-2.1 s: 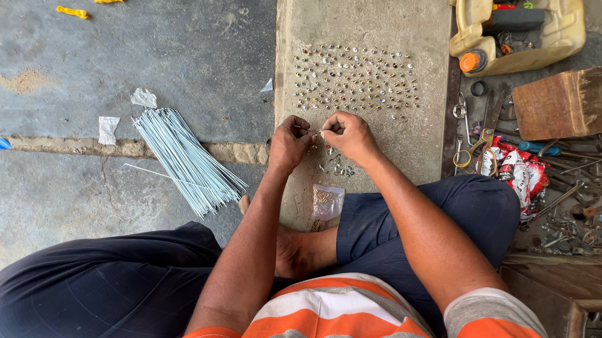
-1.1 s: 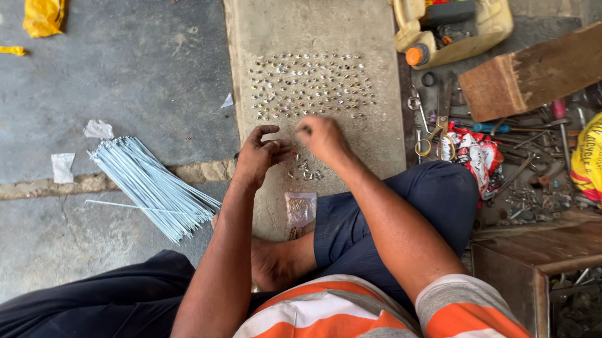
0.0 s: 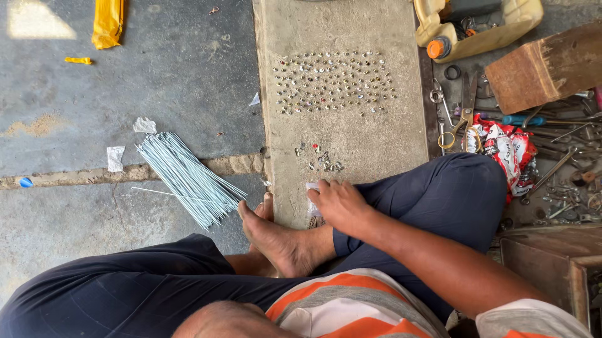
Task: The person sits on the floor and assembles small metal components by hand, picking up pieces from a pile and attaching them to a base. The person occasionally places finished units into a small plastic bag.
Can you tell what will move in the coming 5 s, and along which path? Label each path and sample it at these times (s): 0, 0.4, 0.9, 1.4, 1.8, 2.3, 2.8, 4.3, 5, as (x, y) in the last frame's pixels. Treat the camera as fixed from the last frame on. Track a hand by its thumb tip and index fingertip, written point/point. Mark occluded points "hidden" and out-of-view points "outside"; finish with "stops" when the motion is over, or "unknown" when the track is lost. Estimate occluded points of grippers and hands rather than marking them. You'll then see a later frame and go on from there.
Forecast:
small clear plastic bag: (313, 198) (312, 200) (313, 180) (314, 158) (316, 157) (317, 158) (318, 154) hidden hidden
handful of brass spoke nipples: hidden hidden hidden hidden (315, 166) (326, 166) (329, 166) (325, 161) (305, 165)
left hand: (323, 214)/(320, 208) (330, 215)/(325, 211) (305, 183)/(304, 183) (309, 168)/(310, 153) (301, 165)/(299, 152) (313, 158)/(307, 162) (311, 158)/(305, 162) (228, 131)/(233, 135) (294, 152)/(306, 147)
right hand: (322, 207)/(317, 194) (319, 206)/(317, 198) (305, 207)/(304, 198) (321, 148)/(315, 150) (323, 140)/(319, 141) (331, 135)/(316, 150) (332, 135)/(316, 147) (320, 145)/(313, 150) (301, 154)/(284, 157)

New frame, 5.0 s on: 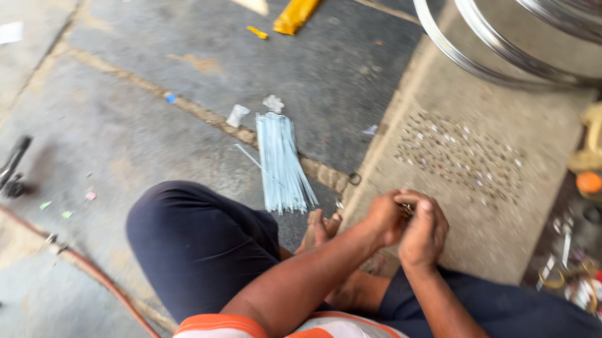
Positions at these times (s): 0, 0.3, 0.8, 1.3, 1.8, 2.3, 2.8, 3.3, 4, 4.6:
small silver washer: hidden hidden hidden hidden hidden (426, 188) (410, 188) (401, 189) hidden hidden
left hand: (397, 190)/(412, 193) (406, 206)/(410, 211) (385, 168)/(388, 171) (381, 172)/(389, 171) (389, 178)/(396, 177) (392, 182)/(392, 182) (396, 185)/(393, 189) (397, 187)/(399, 192) (400, 186)/(401, 189) (399, 188)/(401, 187)
right hand: (426, 203)/(404, 196) (442, 202)/(437, 186) (413, 234)/(417, 236) (420, 203)/(431, 198) (441, 200)/(442, 196) (429, 195)/(431, 191) (412, 187)/(420, 187) (406, 190)/(405, 187) (529, 207)/(531, 206) (438, 215)/(434, 208)

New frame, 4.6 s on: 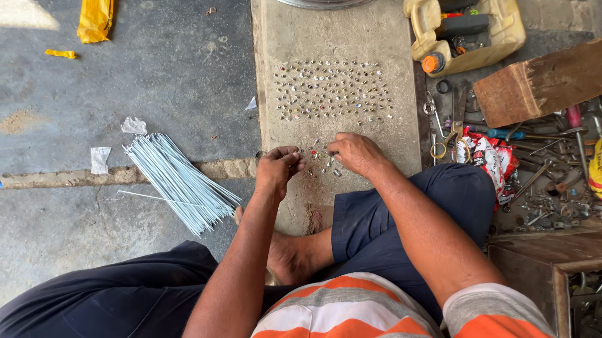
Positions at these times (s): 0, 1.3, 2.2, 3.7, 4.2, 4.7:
small silver washer: hidden hidden (325, 150) (301, 159) hidden hidden
left hand: (294, 152)/(296, 150) (299, 163)/(307, 159) (299, 157)/(300, 156) (299, 159)/(299, 156) (284, 156)/(292, 150) (295, 153)/(297, 153)
right hand: (336, 158)/(331, 154) (384, 122)/(386, 121) (330, 157)/(331, 153) (305, 160)/(304, 157) (377, 124)/(377, 123) (325, 145)/(328, 143)

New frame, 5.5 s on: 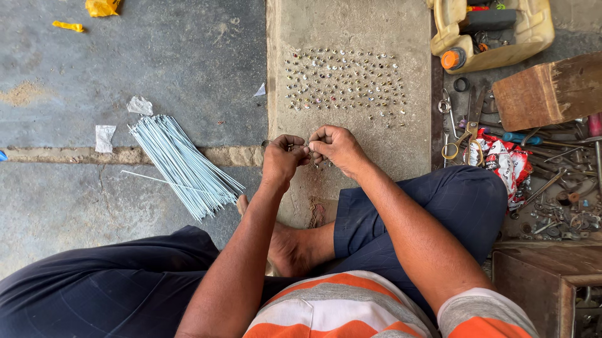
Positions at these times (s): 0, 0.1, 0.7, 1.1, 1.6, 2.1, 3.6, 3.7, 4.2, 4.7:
left hand: (305, 147)/(302, 143) (305, 148)/(302, 145) (306, 152)/(315, 149) (302, 150)/(307, 150) (304, 149)/(308, 151) (305, 150)/(308, 152) (304, 151)/(308, 154) (306, 152)/(309, 155) (305, 152)/(309, 154) (298, 147)/(300, 149)
right hand: (312, 145)/(311, 143) (311, 146)/(309, 144) (369, 131)/(369, 127) (403, 119)/(407, 117) (397, 122)/(400, 119) (399, 116)/(401, 113) (416, 110)/(416, 104) (413, 111)/(415, 107) (407, 113)/(410, 112) (356, 132)/(356, 127)

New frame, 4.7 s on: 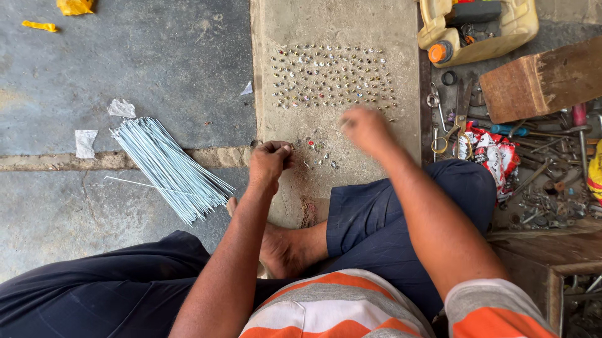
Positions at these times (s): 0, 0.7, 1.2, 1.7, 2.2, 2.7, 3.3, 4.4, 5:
small silver washer: hidden (316, 144) (302, 148) hidden hidden hidden hidden hidden hidden
small silver washer: hidden hidden hidden hidden hidden (314, 132) (296, 144) hidden hidden
left hand: (287, 146)/(290, 148) (294, 149)/(295, 146) (299, 146)/(302, 152) (292, 148)/(303, 147) (286, 140)/(297, 145) (293, 144)/(297, 151) (293, 142)/(294, 142) (287, 142)/(290, 145) (290, 144)/(289, 147)
right hand: (345, 128)/(344, 123) (321, 145)/(320, 142) (306, 150)/(305, 145) (322, 141)/(321, 137) (397, 115)/(400, 114) (316, 134)/(320, 130) (300, 141)/(297, 137) (389, 115)/(390, 114) (326, 149)/(327, 143)

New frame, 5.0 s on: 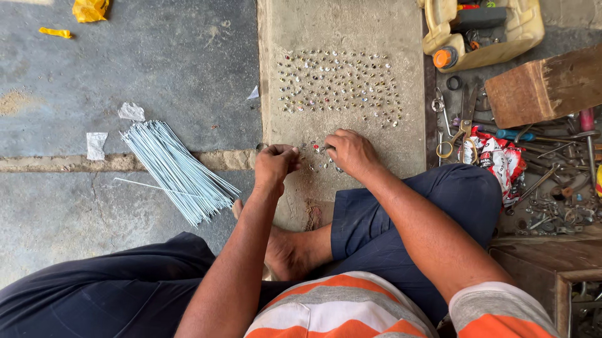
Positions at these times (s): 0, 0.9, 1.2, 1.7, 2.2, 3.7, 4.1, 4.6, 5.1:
small silver washer: (325, 147) (304, 151) (305, 154) hidden hidden hidden hidden hidden hidden
small silver washer: hidden hidden hidden hidden (327, 141) (302, 147) (295, 149) hidden hidden
left hand: (294, 148)/(293, 150) (302, 151)/(303, 157) (302, 153)/(306, 158) (299, 150)/(303, 151) (298, 149)/(300, 147) (292, 149)/(295, 148) (291, 148)/(294, 151) (289, 153)/(300, 148) (295, 146)/(295, 153)
right hand: (330, 153)/(331, 147) (310, 153)/(306, 150) (310, 156)/(311, 153) (372, 114)/(374, 110) (328, 147)/(330, 143) (307, 145)/(308, 142) (301, 150)/(299, 147) (321, 130)/(321, 129) (344, 125)/(346, 118)

